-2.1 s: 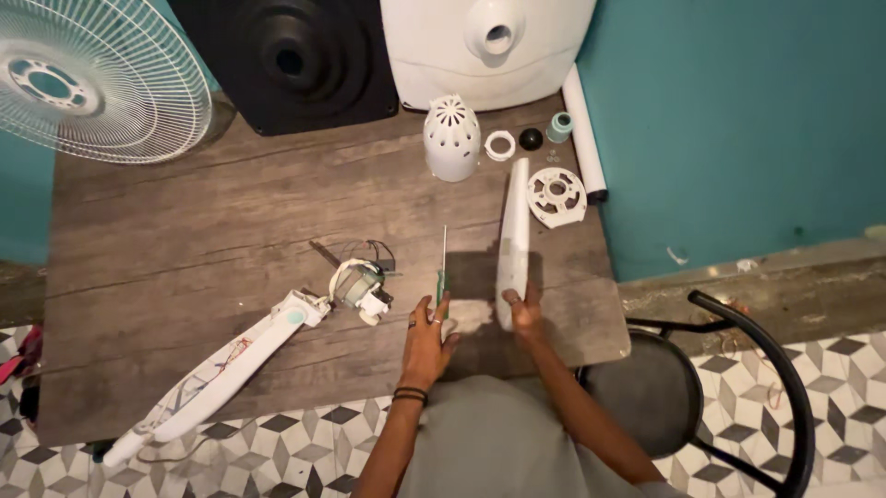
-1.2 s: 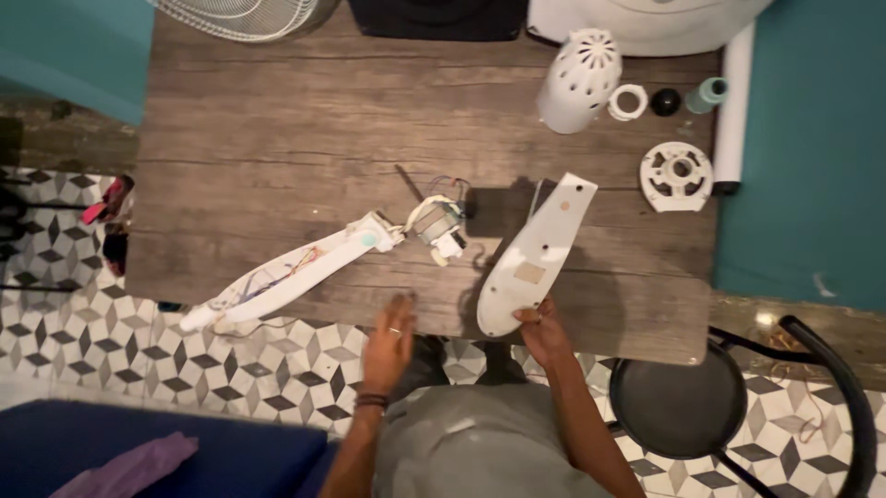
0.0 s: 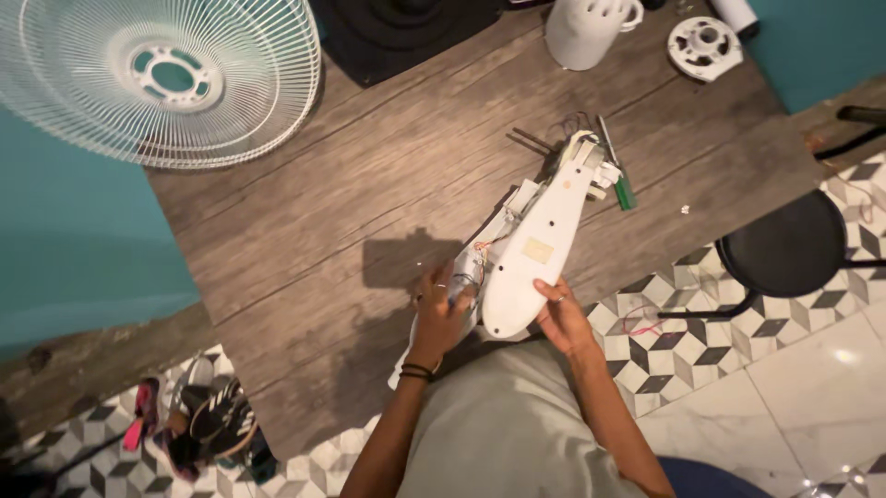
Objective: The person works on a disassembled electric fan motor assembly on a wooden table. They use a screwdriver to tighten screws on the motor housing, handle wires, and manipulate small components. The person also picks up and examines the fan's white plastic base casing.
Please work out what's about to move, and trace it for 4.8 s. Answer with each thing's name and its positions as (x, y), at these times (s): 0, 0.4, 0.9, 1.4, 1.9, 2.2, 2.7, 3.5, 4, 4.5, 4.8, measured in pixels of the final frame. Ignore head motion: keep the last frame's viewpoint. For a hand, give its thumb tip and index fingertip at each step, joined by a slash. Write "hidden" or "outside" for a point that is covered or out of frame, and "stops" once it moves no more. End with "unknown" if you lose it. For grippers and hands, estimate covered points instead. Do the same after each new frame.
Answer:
white plastic cover panel with sticker: (540, 246) (489, 237) (462, 266) (438, 261) (399, 248) (406, 264) (433, 274) (414, 286) (431, 285) (456, 273) (480, 275)
white fan neck housing with wired motor: (478, 257) (504, 247) (495, 261) (482, 260) (479, 269) (478, 260) (483, 257) (488, 260) (493, 261) (501, 251) (505, 258)
left hand: (473, 293)/(449, 259) (485, 311)/(458, 258) (457, 325)/(436, 280) (424, 308)/(429, 281) (399, 293)/(392, 265) (410, 312)/(397, 283) (439, 322)/(421, 290) (421, 331)/(408, 308) (439, 336)/(423, 308) (464, 337)/(414, 292) (479, 333)/(435, 290)
right hand: (536, 283)/(526, 266) (487, 295)/(470, 288) (501, 255)/(520, 238) (503, 260)/(516, 235) (510, 257)/(519, 237) (501, 258)/(519, 235) (457, 278)/(514, 242) (451, 280)/(520, 251) (453, 285)/(522, 253) (470, 272)/(519, 249) (500, 269)/(509, 252)

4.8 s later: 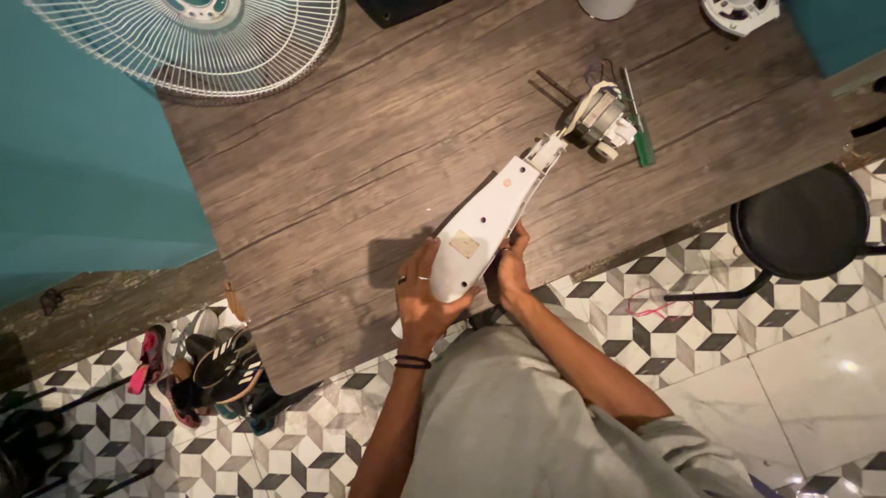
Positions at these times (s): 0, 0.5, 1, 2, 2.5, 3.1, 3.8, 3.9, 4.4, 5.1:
white plastic cover panel with sticker: (480, 230) (482, 226) (486, 228) (425, 210) (438, 195) (447, 200) (473, 217) (473, 219) (475, 223) (476, 226)
white fan neck housing with wired motor: (509, 225) (507, 226) (507, 229) (482, 226) (483, 223) (482, 224) (498, 224) stops
left hand: (476, 289)/(434, 241) (473, 287)/(443, 240) (481, 292)/(434, 236) (421, 262)/(414, 240) (429, 246)/(417, 224) (437, 245)/(420, 220) (462, 270)/(432, 224) (462, 272)/(433, 226) (464, 277)/(435, 230) (467, 283)/(436, 235)
right hand: (503, 235)/(514, 219) (499, 245)/(504, 227) (498, 248)/(502, 228) (489, 248)/(522, 203) (483, 247)/(524, 204) (480, 244)/(523, 207) (498, 229)/(519, 204) (499, 227)/(519, 205) (494, 214)/(522, 208) (495, 220)/(518, 199)

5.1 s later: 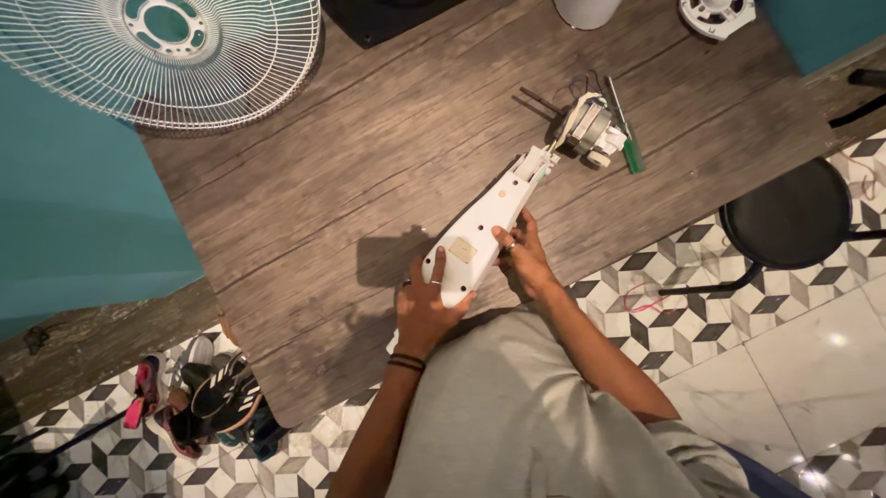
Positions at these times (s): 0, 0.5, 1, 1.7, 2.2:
white plastic cover panel with sticker: (478, 238) (489, 244) (498, 249) stops
white fan neck housing with wired motor: (504, 232) (498, 243) (479, 233) stops
left hand: (473, 296)/(439, 251) (466, 285)/(438, 252) (477, 265)/(445, 250) stops
right hand: (496, 231)/(518, 207) (490, 234)/(506, 215) (505, 237)/(499, 220) (515, 227)/(496, 220) (526, 210)/(510, 206)

